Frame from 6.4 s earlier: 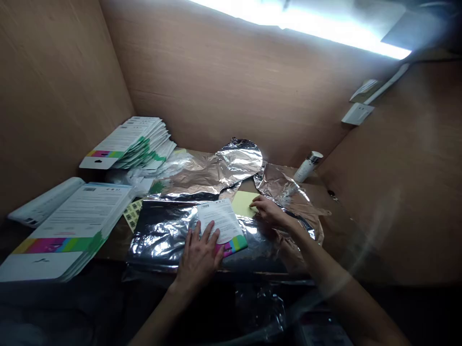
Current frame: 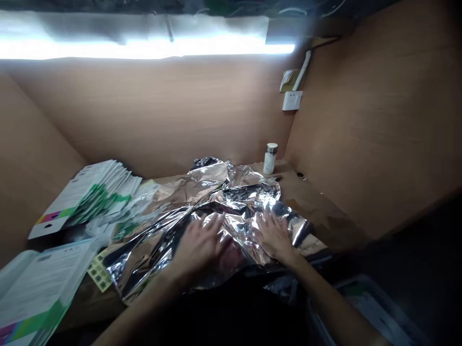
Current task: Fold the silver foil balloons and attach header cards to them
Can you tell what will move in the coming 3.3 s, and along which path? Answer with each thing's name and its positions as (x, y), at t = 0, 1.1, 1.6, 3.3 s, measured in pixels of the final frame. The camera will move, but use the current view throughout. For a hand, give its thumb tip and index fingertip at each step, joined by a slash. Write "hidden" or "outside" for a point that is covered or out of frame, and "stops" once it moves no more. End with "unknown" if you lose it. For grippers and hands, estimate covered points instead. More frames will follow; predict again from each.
silver foil balloon: (217, 240) (222, 239) (185, 268) (215, 258)
left hand: (222, 225)/(218, 207) (271, 286)/(259, 245) (268, 290)/(259, 271) (233, 321)/(229, 277)

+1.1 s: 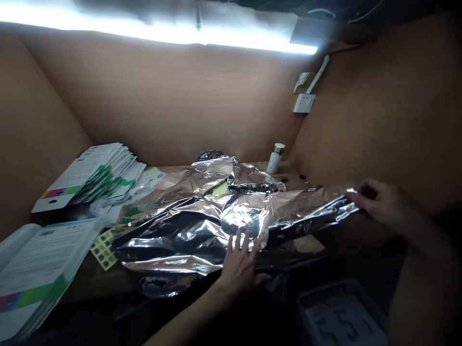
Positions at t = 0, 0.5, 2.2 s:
silver foil balloon: (224, 231) (190, 254) (218, 248)
left hand: (269, 278)/(260, 240) (266, 282)/(258, 264) (234, 307)/(232, 267)

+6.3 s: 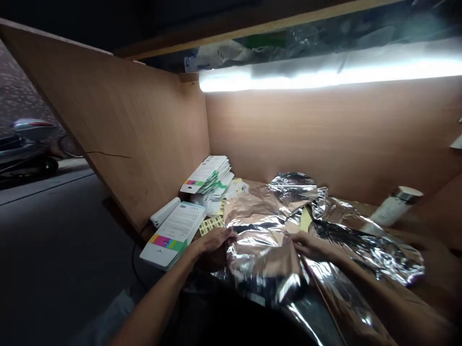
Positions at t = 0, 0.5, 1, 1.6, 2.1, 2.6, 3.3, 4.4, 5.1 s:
silver foil balloon: (263, 255) (256, 240) (261, 214) (306, 153) (309, 289) (305, 247) (305, 266) (273, 239) (260, 283)
silver foil balloon: (318, 235) (318, 235) (318, 235) (297, 233) (286, 200) (300, 222) stops
left hand: (235, 228)/(232, 243) (233, 219)/(230, 220) (259, 235)/(260, 223) (272, 219)/(267, 209) (267, 216)/(268, 210) (275, 257)/(276, 251) (282, 259)/(274, 260) (267, 271)/(267, 239) (238, 305)/(250, 299)
right hand: (283, 242)/(285, 249) (262, 210)/(264, 203) (255, 192)/(260, 192) (421, 121)/(382, 133) (348, 339)/(331, 325) (345, 253)/(335, 258) outside/(319, 290) (321, 259)/(299, 239) (304, 333)/(287, 329)

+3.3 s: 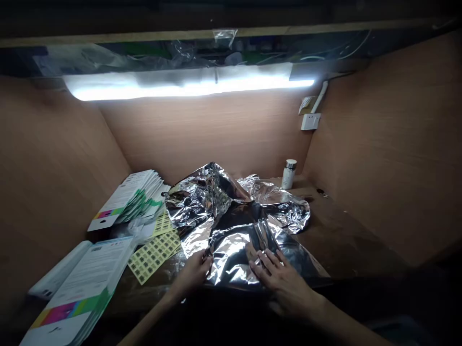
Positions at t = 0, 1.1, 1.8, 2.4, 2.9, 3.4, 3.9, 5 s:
silver foil balloon: (237, 248) (204, 239) (199, 288) (188, 272) (185, 272) (184, 258) (196, 246) (229, 295)
left hand: (216, 253)/(212, 257) (203, 272)/(199, 241) (179, 326)/(191, 310) (167, 325)/(179, 300) (157, 328)/(165, 311) (160, 262)/(158, 272) (188, 249)/(188, 241) (205, 283)/(210, 284)
right hand: (271, 303)/(249, 261) (244, 236)/(225, 228) (238, 306)/(224, 313) (221, 262)/(214, 250) (219, 285)/(216, 281) (208, 240)/(218, 245) (210, 239)/(215, 242) (236, 264)/(233, 272)

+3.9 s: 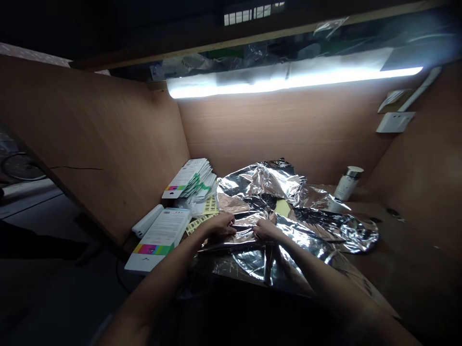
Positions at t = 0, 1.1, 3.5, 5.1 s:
silver foil balloon: (240, 231) (280, 282) (286, 288) hidden
white header card with rainbow stripe: hidden hidden (257, 290) (256, 240)
left hand: (234, 231)/(234, 224) (258, 264)/(261, 266) (237, 270)/(266, 269) (244, 242)/(265, 223)
right hand: (252, 228)/(256, 233) (288, 257)/(284, 263) (288, 257)/(281, 258) unknown

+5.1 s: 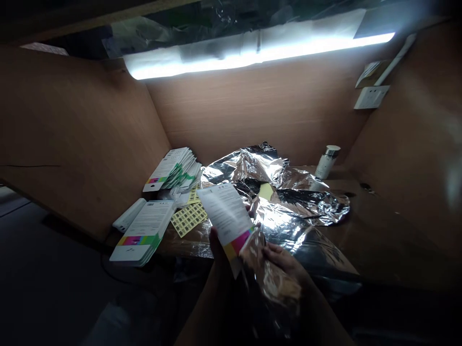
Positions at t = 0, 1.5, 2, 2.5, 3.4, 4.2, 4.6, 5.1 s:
silver foil balloon: hidden (248, 257) (241, 247) (244, 250) hidden hidden hidden hidden
white header card with rainbow stripe: (230, 224) hidden (238, 216) (242, 223) (269, 238) (267, 236) (267, 231) (264, 226)

